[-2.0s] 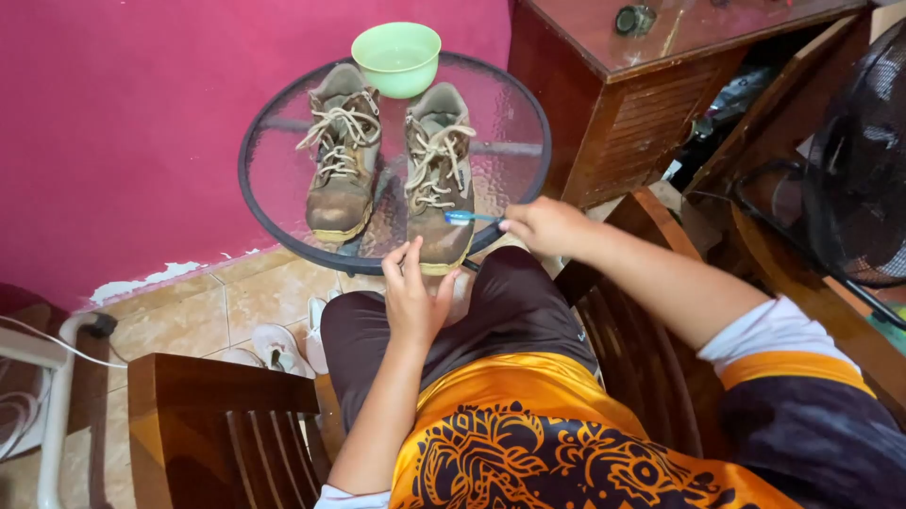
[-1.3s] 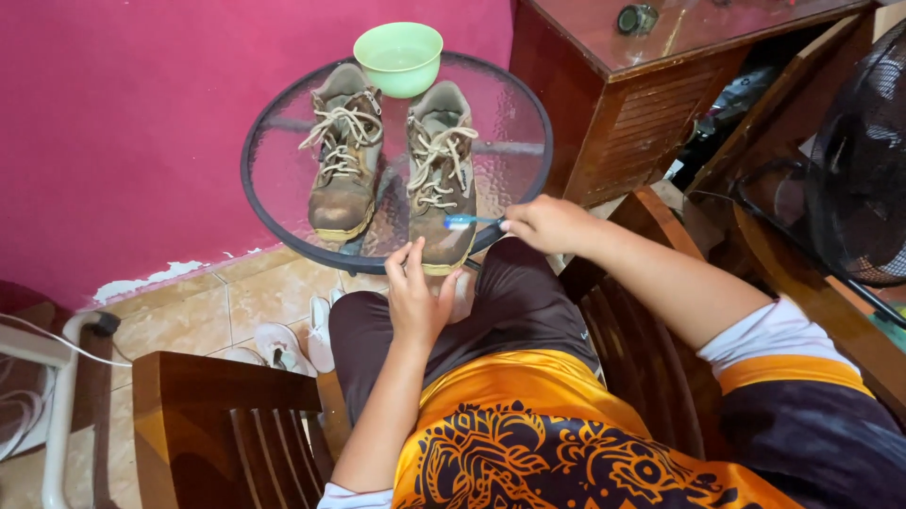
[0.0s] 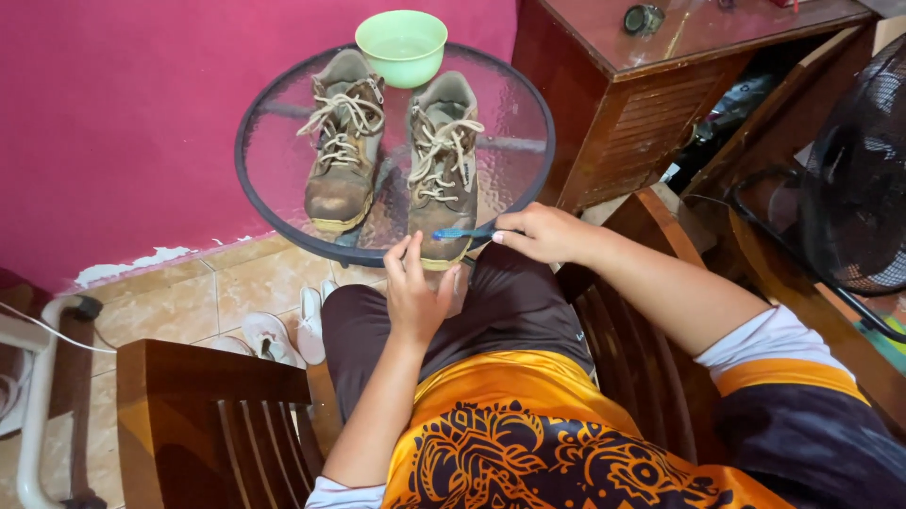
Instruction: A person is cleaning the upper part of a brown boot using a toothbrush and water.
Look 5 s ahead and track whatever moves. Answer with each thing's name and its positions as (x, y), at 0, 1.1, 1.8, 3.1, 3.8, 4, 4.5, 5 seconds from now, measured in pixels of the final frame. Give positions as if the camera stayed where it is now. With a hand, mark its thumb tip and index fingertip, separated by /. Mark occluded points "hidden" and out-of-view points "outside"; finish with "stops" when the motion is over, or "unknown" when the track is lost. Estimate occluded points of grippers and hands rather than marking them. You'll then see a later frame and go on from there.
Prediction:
blue toothbrush: (469, 232) (465, 243) (462, 249) (475, 233) (485, 223) (469, 237) (469, 208) (446, 242)
brown lace-up boot: (443, 170) (437, 167) (436, 164) (436, 166) (434, 165) (428, 164) (421, 165) (420, 164)
left hand: (458, 266)/(420, 233) (465, 263)/(424, 231) (462, 259)/(422, 228) (461, 261)/(422, 229) (463, 258)/(421, 228) (455, 256)/(411, 226) (443, 251)/(400, 224) (438, 247)/(401, 212)
right hand: (499, 239)/(500, 242) (483, 257)/(492, 264) (473, 261)/(477, 271) (484, 255)/(485, 270) (494, 246)/(494, 257) (481, 255)/(480, 266) (488, 232)/(494, 242) (470, 258)/(479, 263)

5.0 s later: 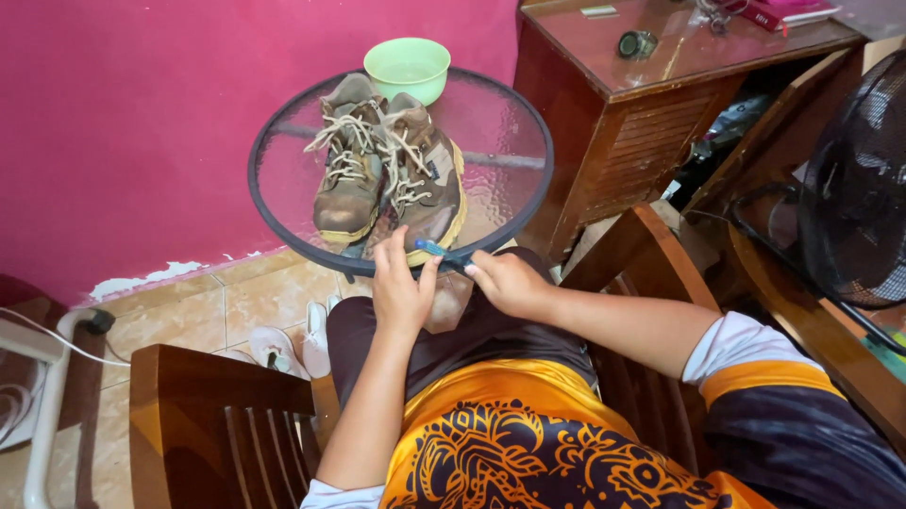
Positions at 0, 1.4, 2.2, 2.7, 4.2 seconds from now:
blue toothbrush: (447, 254) (457, 247) (459, 244) (479, 212) (458, 247)
right hand: (470, 270)/(480, 275) (487, 258)/(497, 255) (488, 252)/(498, 250) (502, 225)/(513, 230) (489, 254)/(498, 251)

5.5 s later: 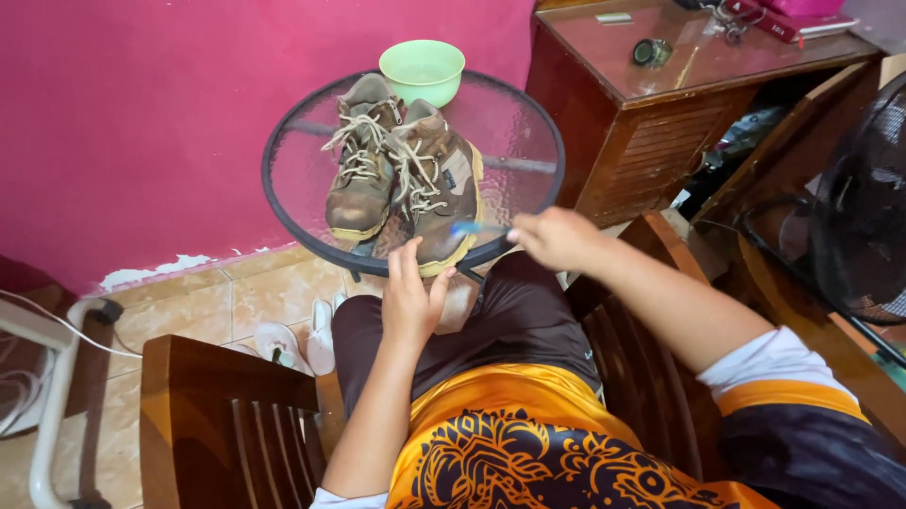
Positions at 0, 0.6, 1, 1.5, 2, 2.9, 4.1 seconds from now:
blue toothbrush: (486, 229) (473, 239) (486, 233) (482, 250) (493, 230) (475, 249) (474, 248)
brown lace-up boot: (439, 184) (441, 185) (445, 184) (446, 186) (455, 190) stops
left hand: (454, 271)/(421, 238) (448, 272)/(417, 238) (458, 277)/(425, 241) (461, 278)/(429, 242) (468, 283)/(441, 244) (468, 284)/(429, 245) (468, 283)/(423, 248)
right hand: (516, 239)/(518, 241) (506, 249)/(502, 249) (516, 241)/(522, 239) (512, 252)/(508, 249) (520, 237)/(515, 237) (501, 252)/(499, 257) (501, 251)/(496, 254)

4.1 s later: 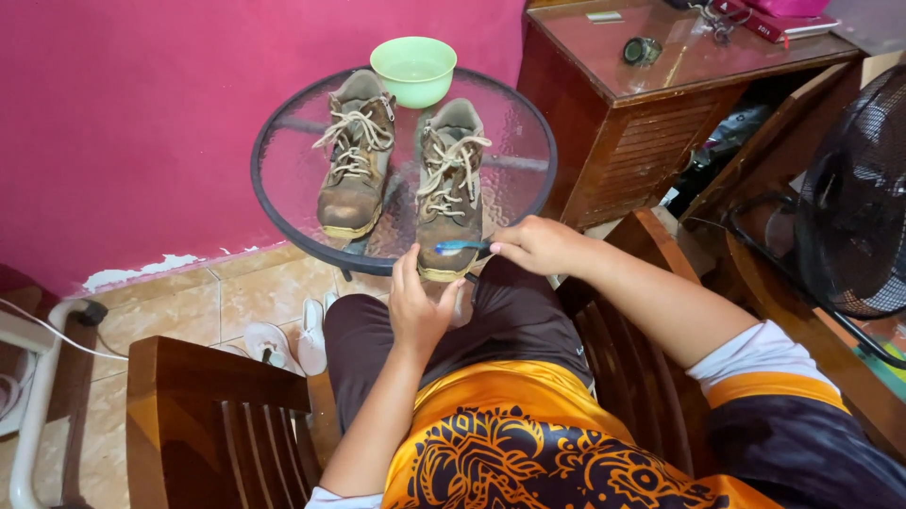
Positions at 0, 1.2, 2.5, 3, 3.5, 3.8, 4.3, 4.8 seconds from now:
blue toothbrush: (469, 245) (472, 243) (478, 231) (462, 240) (465, 254) (463, 252) (482, 224) (481, 245)
right hand: (496, 248)/(491, 250) (499, 246)/(502, 247) (502, 237)/(502, 241) (489, 248)/(488, 250) (489, 255)/(487, 258) (489, 254)/(491, 262) (504, 232)/(511, 237) (506, 248)/(501, 249)

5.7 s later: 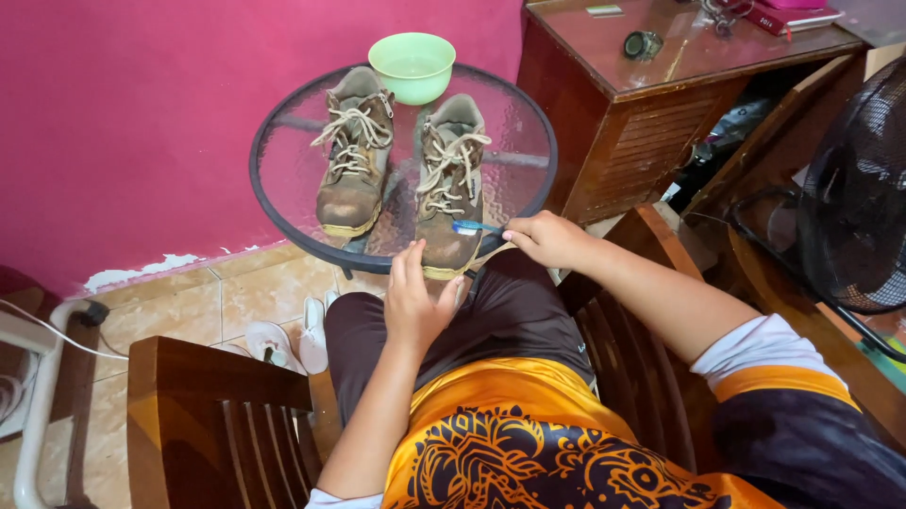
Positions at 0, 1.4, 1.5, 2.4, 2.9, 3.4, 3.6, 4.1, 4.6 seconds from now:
blue toothbrush: (486, 228) (474, 235) (484, 226) (470, 236) (463, 245) (479, 228) (468, 239) (474, 226) (475, 228)
right hand: (506, 236)/(514, 243) (495, 242)/(501, 248) (505, 236)/(513, 243) (494, 245)/(500, 251) (491, 252)/(491, 254) (501, 235)/(512, 242) (492, 249)/(502, 255) (497, 236)/(507, 250) (501, 240)/(501, 246)

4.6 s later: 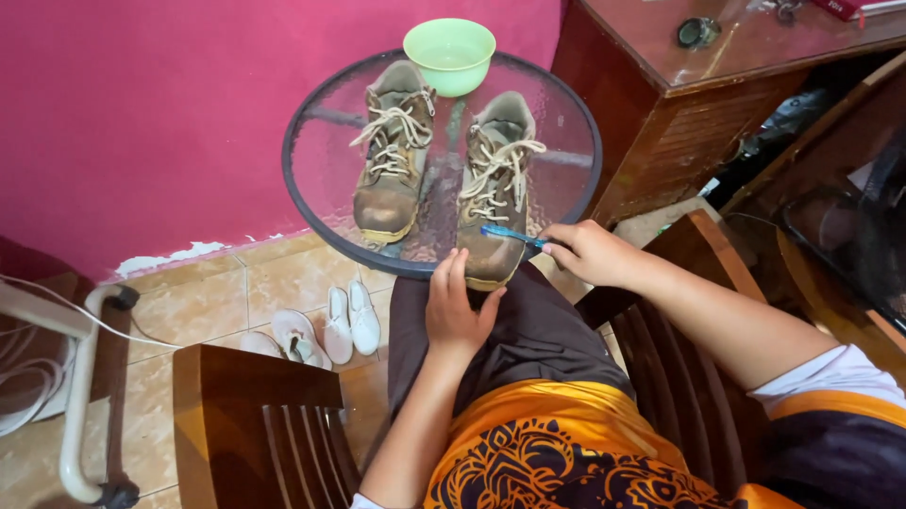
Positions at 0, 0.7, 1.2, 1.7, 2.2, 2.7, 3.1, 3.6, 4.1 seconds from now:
blue toothbrush: (518, 236) (518, 239) (520, 239) (511, 242) (517, 235) (518, 247) (509, 254) stops
right hand: (546, 250)/(545, 255) (546, 247)/(527, 242) (550, 251)/(535, 243) (540, 252)/(522, 245) (545, 249)/(534, 242) (545, 253)/(530, 248) (540, 262)/(522, 254) stops

